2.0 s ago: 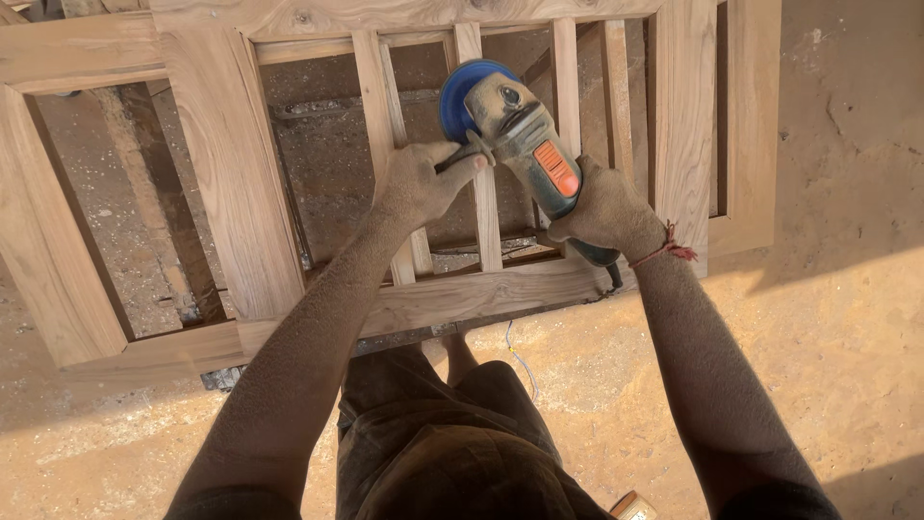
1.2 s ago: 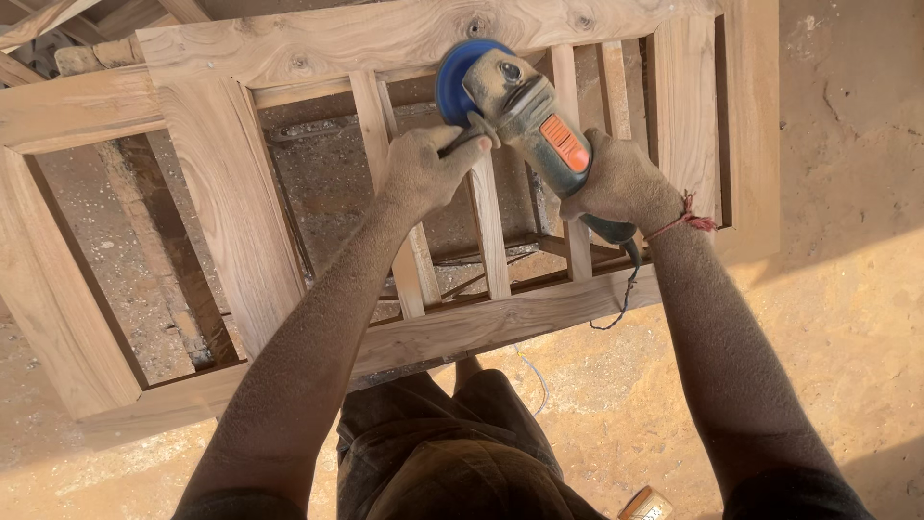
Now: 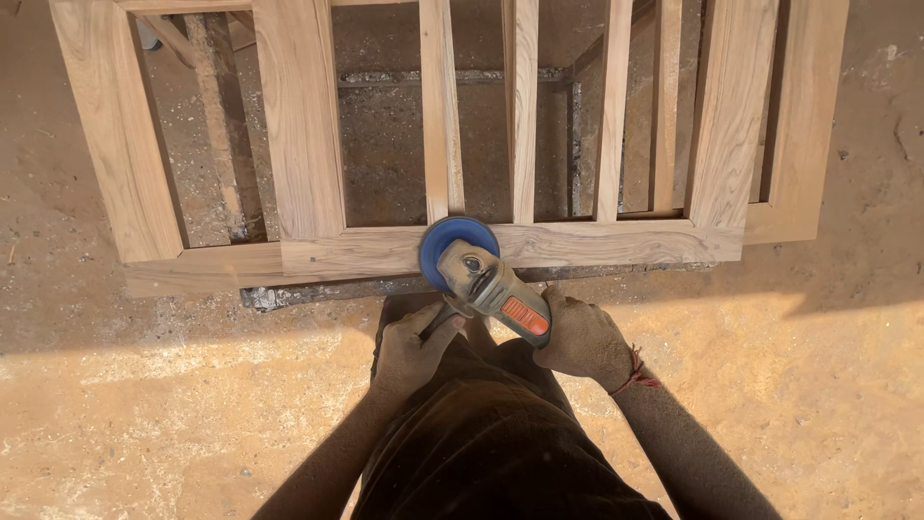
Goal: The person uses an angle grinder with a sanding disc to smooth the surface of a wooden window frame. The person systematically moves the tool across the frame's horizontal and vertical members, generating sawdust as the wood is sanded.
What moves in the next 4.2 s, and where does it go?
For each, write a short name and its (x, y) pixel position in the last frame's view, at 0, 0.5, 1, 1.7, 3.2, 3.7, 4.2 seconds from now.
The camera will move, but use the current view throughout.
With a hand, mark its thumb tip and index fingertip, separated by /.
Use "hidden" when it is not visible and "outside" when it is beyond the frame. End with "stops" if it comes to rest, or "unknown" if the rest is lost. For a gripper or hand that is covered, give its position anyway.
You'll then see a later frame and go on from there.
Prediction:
angle grinder with blue sanding disc: (495, 292) (468, 72) (472, 60) (517, 316) outside outside (619, 22)
left hand: (459, 321)/(453, 301) (422, 94)/(414, 100) (424, 79)/(418, 89) (479, 350)/(473, 335) (275, 3)/(276, 20) outside (571, 22)/(553, 40)
right hand: (542, 358)/(550, 301) (510, 167)/(529, 111) (510, 159)/(534, 106) (557, 388)/(563, 336) (392, 80)/(415, 17) (535, 85)/(556, 33) (632, 127)/(659, 81)

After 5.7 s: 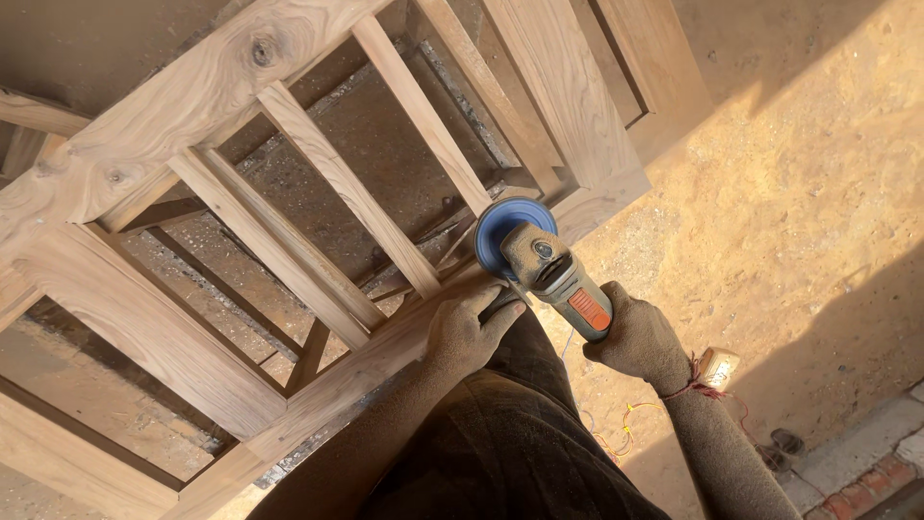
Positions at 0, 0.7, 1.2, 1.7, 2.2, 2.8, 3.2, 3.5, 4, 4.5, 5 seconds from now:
angle grinder with blue sanding disc: (563, 282) (530, 228) (344, 63) (400, 55) (514, 16) (595, 106) (645, 229) (608, 272) (325, 326) (372, 329) (549, 291)
left hand: (520, 310)/(507, 289) (478, 248)/(468, 241) (283, 101)/(284, 106) (354, 113)/(354, 111) (461, 52)/(453, 61) (550, 128)/(534, 124) (605, 244)/(583, 228) (564, 297)/(546, 282) (308, 378)/(305, 358) (352, 382)/(351, 364) (518, 342)/(506, 317)
right hand: (592, 347)/(601, 298) (537, 312)/(561, 240) (415, 175)/(415, 87) (482, 135)/(463, 54) (583, 105)/(581, 17) (632, 181)/(636, 115) (653, 297)/(668, 241) (622, 338)/(634, 278) (412, 368)/(393, 305) (451, 375)/(432, 316) (614, 340)/(601, 280)

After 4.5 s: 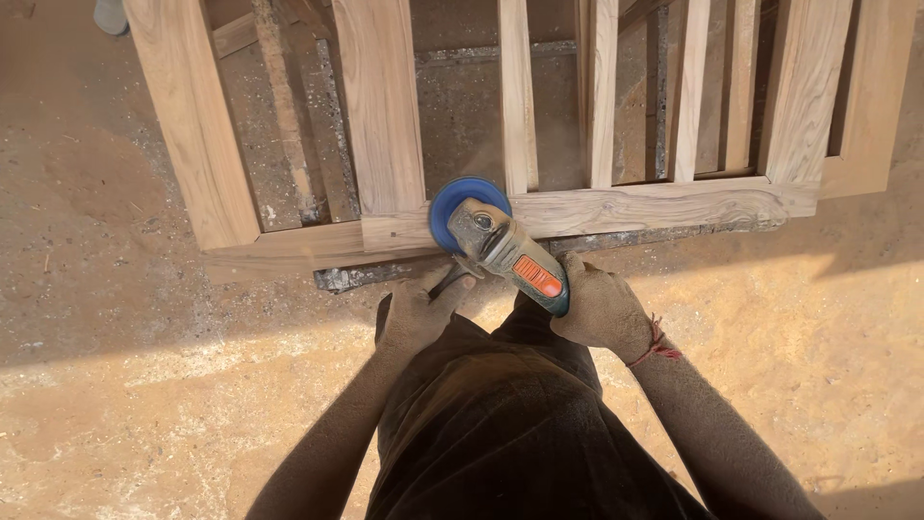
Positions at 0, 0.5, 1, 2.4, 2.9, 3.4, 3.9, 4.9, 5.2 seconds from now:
angle grinder with blue sanding disc: (508, 250) (672, 300) (803, 322) (387, 124) outside (368, 212) outside outside outside
left hand: (467, 284)/(463, 272) (639, 322)/(628, 301) (773, 327)/(737, 315) (356, 177)/(352, 174) outside (354, 260)/(355, 257) outside/(337, 9) outside outside
right hand: (558, 323)/(563, 267) (699, 371)/(710, 317) (779, 389)/(804, 348) (476, 175)/(463, 109) (463, 40)/outside (454, 210)/(422, 166) (477, 43)/outside (743, 84)/(763, 20) (782, 108)/(810, 47)

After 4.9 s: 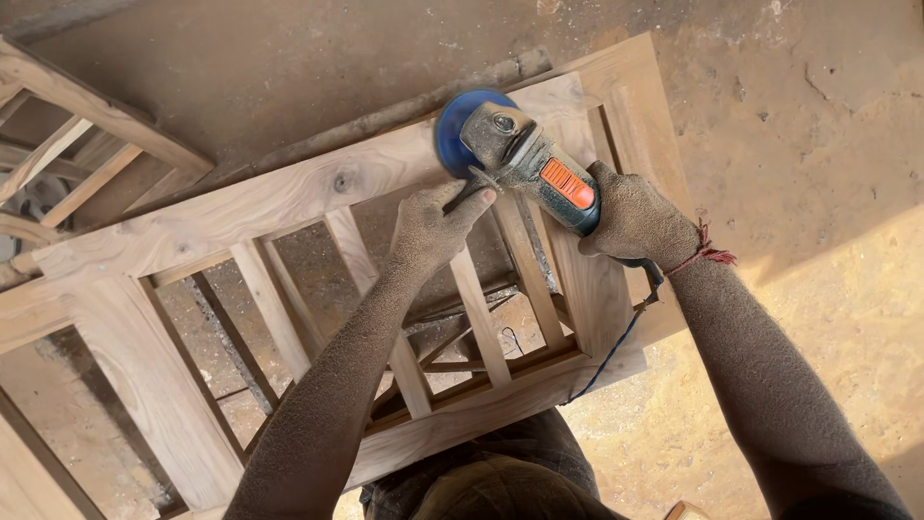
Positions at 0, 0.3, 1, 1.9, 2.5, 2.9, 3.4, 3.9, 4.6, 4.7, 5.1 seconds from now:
angle grinder with blue sanding disc: (537, 159) (598, 153) (654, 312) (619, 179) (640, 419) (623, 442) (551, 386) (519, 238) (525, 465) (490, 472) (432, 467)
left hand: (491, 197)/(483, 195) (554, 182)/(533, 190) (614, 332)/(588, 325) (573, 190)/(538, 205) (618, 447)/(595, 420) (593, 468)/(566, 439) (511, 408)/(492, 390) (475, 266)/(459, 268) (487, 505)/(474, 473) outside/(441, 488) (399, 518)/(383, 485)
right hand: (588, 255)/(593, 188) (631, 256)/(643, 190) (667, 395)/(683, 338) (625, 287)/(647, 225) (654, 487)/(661, 430) (646, 472)/(635, 456) (574, 414)/(570, 392) (552, 265)/(560, 252) (549, 495)/(551, 457) (517, 501)/(524, 457) (458, 502)/(476, 435)

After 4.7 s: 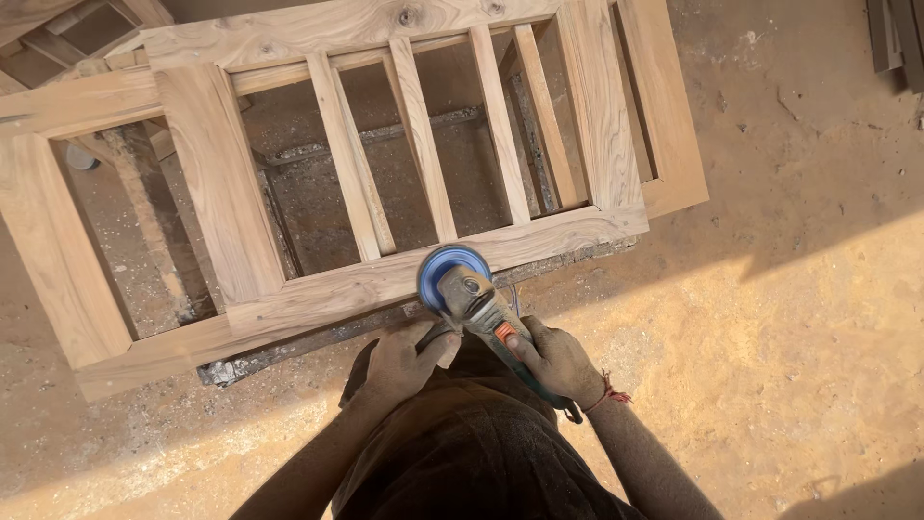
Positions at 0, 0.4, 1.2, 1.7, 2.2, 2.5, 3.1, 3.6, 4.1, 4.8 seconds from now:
angle grinder with blue sanding disc: (488, 313) (436, 306) (584, 327) (658, 356) (636, 384) (631, 370) (637, 373) (643, 375) (666, 335) (669, 333)
short wooden window frame with three slats: (424, 144) (424, 144) (424, 144) (408, 92) (452, 44) (479, 51) (355, 121) (379, 127) stops
left hand: (451, 340)/(443, 326) (403, 339)/(391, 326) (529, 294)/(518, 287) (427, 242)/(410, 171) (394, 150)/(415, 44) (370, 30)/outside outside (382, 55)/(374, 40) (430, 255)/(435, 205) (432, 254)/(439, 196)
right hand: (510, 337)/(521, 323) (457, 330)/(478, 297) (562, 381)/(570, 344) (632, 382)/(631, 378) (611, 391)/(626, 396) (599, 382)/(617, 388) unknown

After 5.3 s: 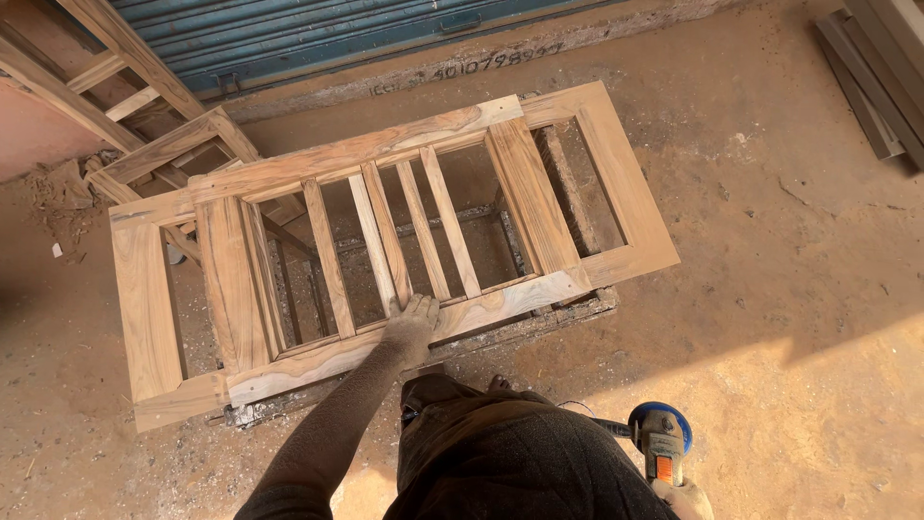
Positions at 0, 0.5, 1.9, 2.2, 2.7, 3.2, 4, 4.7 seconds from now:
angle grinder with blue sanding disc: (663, 451) (661, 424) (534, 348) (452, 373) (336, 401) (382, 394) (574, 380) (610, 377)
short wooden window frame with three slats: (387, 238) (388, 235) (375, 271) stops
left hand: (422, 345)/(434, 297) (464, 340)/(441, 292) (500, 366)/(476, 377) (423, 402)/(419, 401) (315, 437)/(322, 446) (353, 431)/(361, 426) (540, 401)/(535, 396) (580, 380)/(570, 371)
right hand: (644, 464)/(659, 468) (642, 460)/(648, 455) (557, 420)/(563, 365) (498, 432)/(489, 375) (396, 443)/(382, 378) (430, 440)/(429, 387) (613, 441)/(612, 390) (640, 442)/(645, 394)

